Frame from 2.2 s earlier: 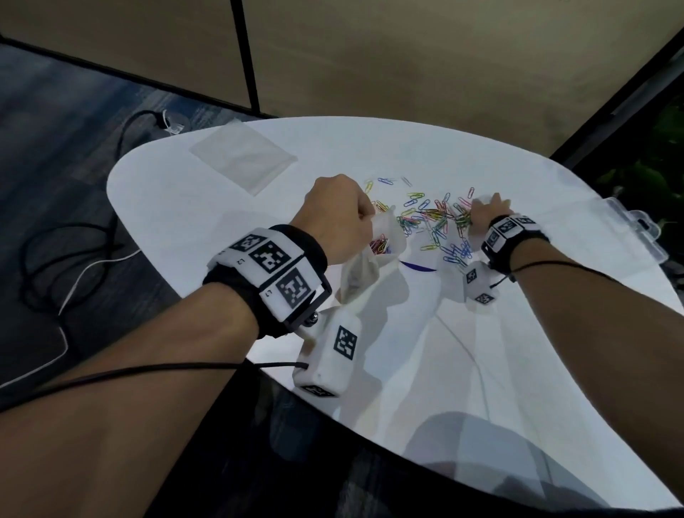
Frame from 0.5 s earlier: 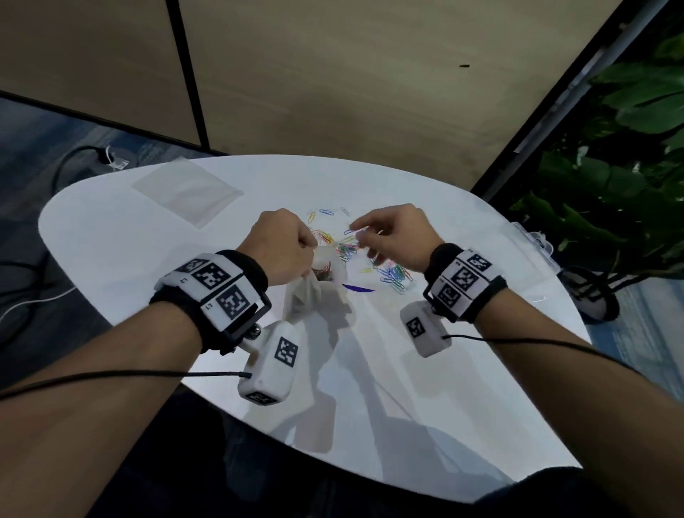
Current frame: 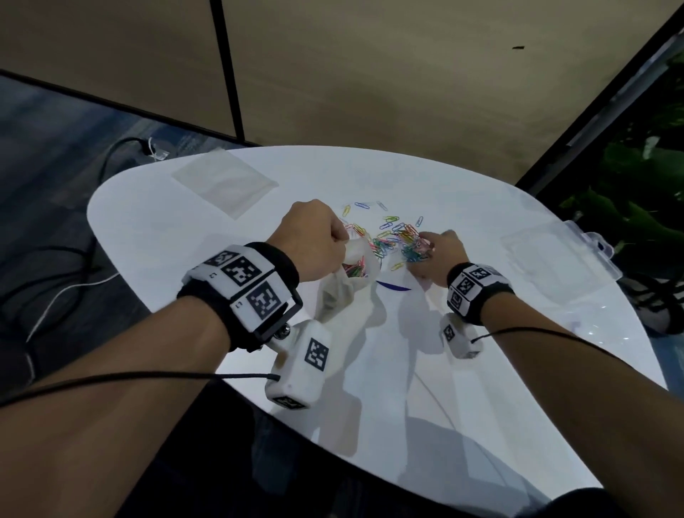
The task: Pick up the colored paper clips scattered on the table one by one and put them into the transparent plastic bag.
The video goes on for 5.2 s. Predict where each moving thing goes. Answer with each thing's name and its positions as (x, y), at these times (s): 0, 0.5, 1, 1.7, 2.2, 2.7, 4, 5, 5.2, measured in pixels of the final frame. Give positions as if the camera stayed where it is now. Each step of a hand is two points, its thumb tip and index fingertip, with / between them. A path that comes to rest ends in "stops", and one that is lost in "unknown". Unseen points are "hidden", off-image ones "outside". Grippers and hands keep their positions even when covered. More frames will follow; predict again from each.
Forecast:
clear plastic bag with paper clips: (351, 273) (356, 278) (345, 281) (316, 262) (314, 261) (316, 263) (288, 255) (300, 275) (304, 272)
colored paper clips: (393, 239) (398, 237) (363, 250) (381, 241) (369, 239) (331, 203) (320, 231) (405, 234) (405, 234)
left hand: (330, 240)/(343, 246) (341, 247)/(352, 252) (337, 245)/(354, 252) (299, 226)/(316, 228) (296, 229)/(314, 230) (307, 224)/(319, 219) (266, 214)/(283, 211) (299, 229)/(314, 230) (299, 228)/(314, 227)
right hand: (410, 264)/(420, 238) (419, 248)/(424, 249) (362, 253)/(362, 257) (413, 237)/(413, 230) (402, 246)/(400, 248) (341, 215)/(336, 214) (319, 241)/(316, 231) (316, 247)/(308, 258) (324, 240)/(312, 249)

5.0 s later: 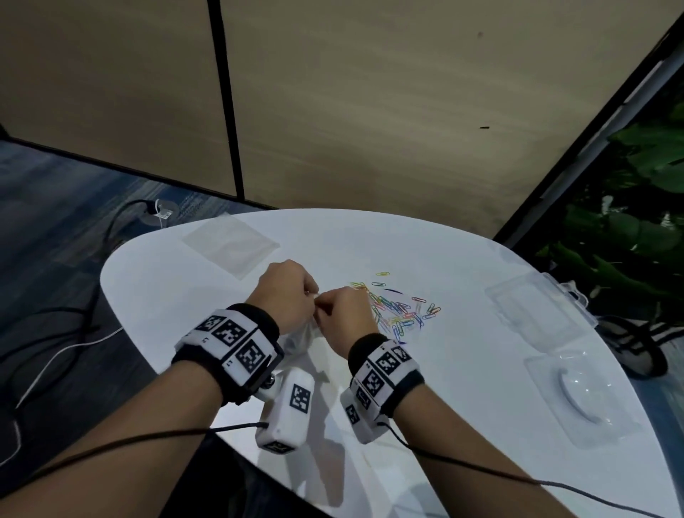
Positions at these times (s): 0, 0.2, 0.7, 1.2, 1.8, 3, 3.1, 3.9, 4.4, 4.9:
clear plastic bag with paper clips: (306, 336) (309, 333) (315, 322) (318, 324) (338, 347) (311, 335) (313, 335) (321, 333) (309, 323) (289, 322)
colored paper clips: (395, 310) (395, 310) (395, 310) (362, 311) (377, 312) (367, 307) (357, 310) (352, 307) (352, 307) (341, 306)
left hand: (304, 294)/(318, 294) (304, 293)/(318, 290) (299, 293)/(316, 291) (306, 294)/(319, 288) (338, 307)/(351, 303) (308, 301)/(309, 308) (310, 300)/(310, 308) (315, 300)/(322, 311) (297, 294)/(306, 301) (281, 291)/(289, 296)
right hand: (320, 309)/(312, 319) (327, 303)/(316, 311) (414, 313)/(413, 298) (407, 326)/(403, 326) (359, 322)/(355, 319) (379, 323)/(390, 284) (379, 317)/(371, 290) (355, 307)/(350, 305) (404, 297)/(417, 287) (365, 275)/(377, 264)

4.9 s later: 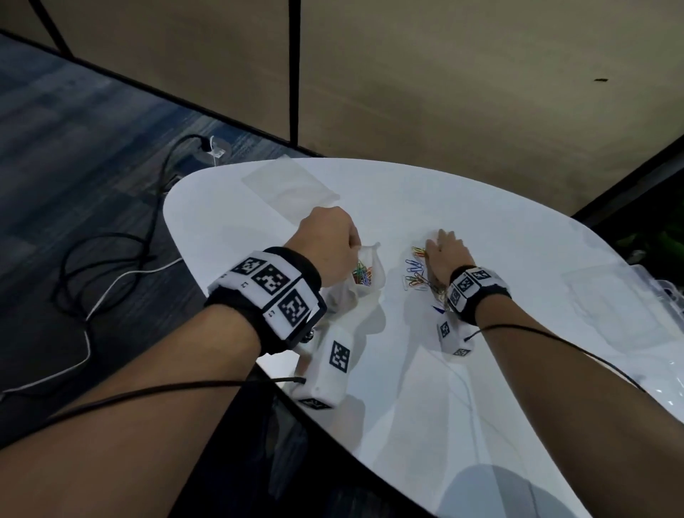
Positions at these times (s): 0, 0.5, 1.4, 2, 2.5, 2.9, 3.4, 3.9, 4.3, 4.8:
clear plastic bag with paper clips: (356, 280) (363, 282) (371, 294) (357, 278) (365, 282) (385, 287) (384, 286) (379, 285) (381, 289) (390, 292)
colored paper clips: (417, 271) (425, 284) (421, 280) (419, 278) (452, 318) (459, 314) (459, 314) (461, 323) (453, 348) (473, 337)
left hand: (352, 245)/(358, 253) (359, 248)/(369, 260) (378, 245)/(389, 255) (347, 243)/(357, 248) (357, 246)/(367, 254) (378, 254)/(387, 261) (374, 251)/(385, 258) (368, 250)/(377, 256) (373, 254)/(382, 259) (385, 256)/(391, 271)
right hand: (430, 241)/(442, 230) (430, 280)/(422, 283) (393, 271)/(381, 273) (420, 280)/(421, 263) (450, 302)/(443, 301) (447, 254)/(444, 244) (454, 258)/(448, 252) (408, 333)/(401, 300) (464, 346)/(451, 331) (473, 305)/(474, 312)

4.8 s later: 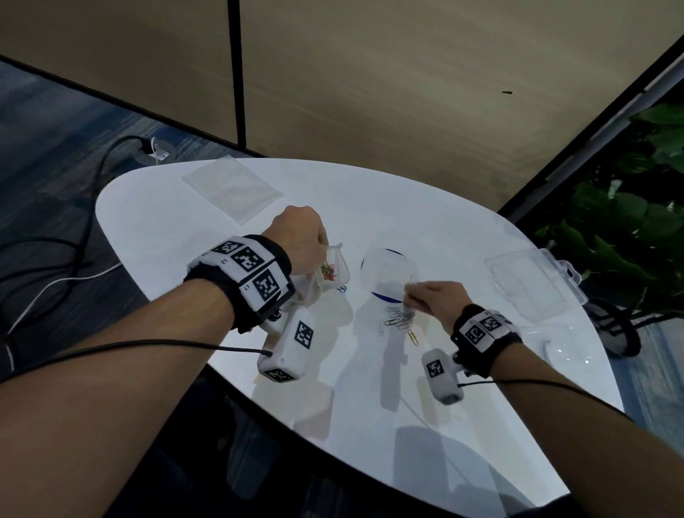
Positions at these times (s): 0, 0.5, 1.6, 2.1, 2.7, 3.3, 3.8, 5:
clear plastic bag with paper clips: (324, 276) (313, 283) (315, 271) (324, 280) (345, 302) (352, 287) stops
colored paper clips: (404, 315) (327, 266) (317, 268) (329, 277) (345, 279) (359, 281) stops
left hand: (318, 243)/(324, 256) (315, 244)/(325, 254) (308, 238)/(318, 247) (316, 244)/(329, 254) (363, 263)/(370, 275) (351, 254)/(357, 262) (345, 254)/(355, 260) (353, 255)/(355, 263)
right hand: (405, 287)/(406, 294) (333, 264)/(326, 260) (417, 343)/(391, 324) (407, 315)/(409, 319) (373, 283)/(363, 279) (420, 342)/(421, 334) (401, 321)/(402, 321) (402, 339)/(395, 337)

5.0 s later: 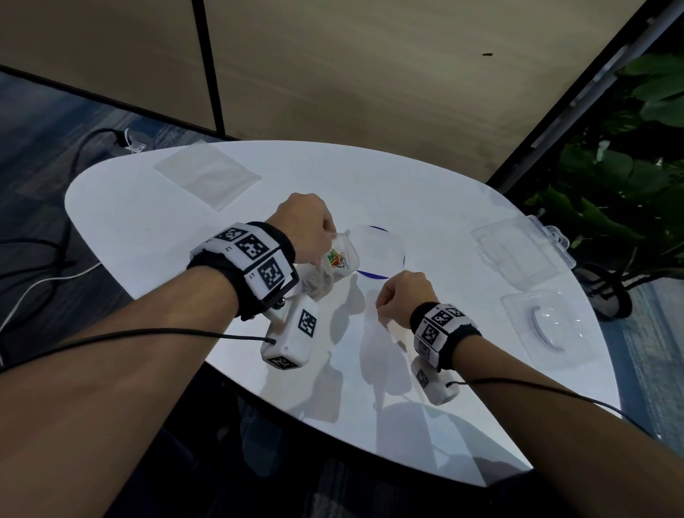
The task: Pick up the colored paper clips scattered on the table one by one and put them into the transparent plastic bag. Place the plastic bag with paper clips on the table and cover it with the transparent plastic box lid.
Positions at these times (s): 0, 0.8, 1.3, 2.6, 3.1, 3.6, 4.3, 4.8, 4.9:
clear plastic bag with paper clips: (331, 265) (328, 272) (340, 274) (366, 288) stops
colored paper clips: (337, 258) (338, 265) (338, 269) (351, 292) stops
empty flat plastic bag: (207, 174) (207, 174) (207, 174) (207, 174) (227, 168) (444, 189) (489, 307) (479, 307) (483, 306)
clear plastic box: (520, 251) (520, 251) (520, 251) (520, 251) (513, 244) (459, 272) (451, 288) stops
left hand: (329, 231)/(332, 240) (332, 234)/(342, 243) (338, 229)/(348, 242) (295, 228)/(301, 221) (245, 209)/(244, 198) (405, 192)/(431, 173) (453, 292)/(480, 285) (439, 300)/(456, 276) (438, 300)/(464, 270)
right hand: (388, 314)/(381, 313) (348, 264)/(344, 256) (361, 261)/(355, 259) (434, 260)/(429, 265) (504, 286)/(502, 271) (437, 307)/(427, 293) (527, 334)/(576, 310) (528, 339)/(579, 335) (534, 332)/(584, 334)

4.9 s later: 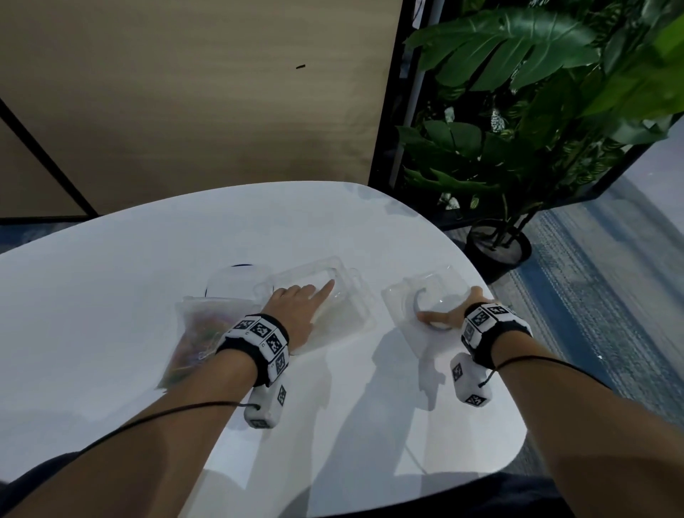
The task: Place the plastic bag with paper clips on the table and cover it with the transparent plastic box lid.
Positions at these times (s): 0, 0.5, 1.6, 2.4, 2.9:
empty flat plastic bag: (337, 315) (314, 312) hidden hidden hidden
clear plastic box: (322, 300) (322, 300) (318, 313) (314, 342) (315, 343)
clear box lid with handle: (430, 307) (355, 210) (316, 297) (308, 332) (314, 333)
left hand: (311, 320)/(329, 279) (298, 238)/(287, 188) (278, 305)/(270, 291) (268, 337)/(264, 335) (270, 335)/(270, 327)
right hand: (411, 317)/(468, 298) (381, 207)/(386, 170) (362, 290)/(361, 278) (357, 338)/(367, 336) (354, 330)/(367, 332)

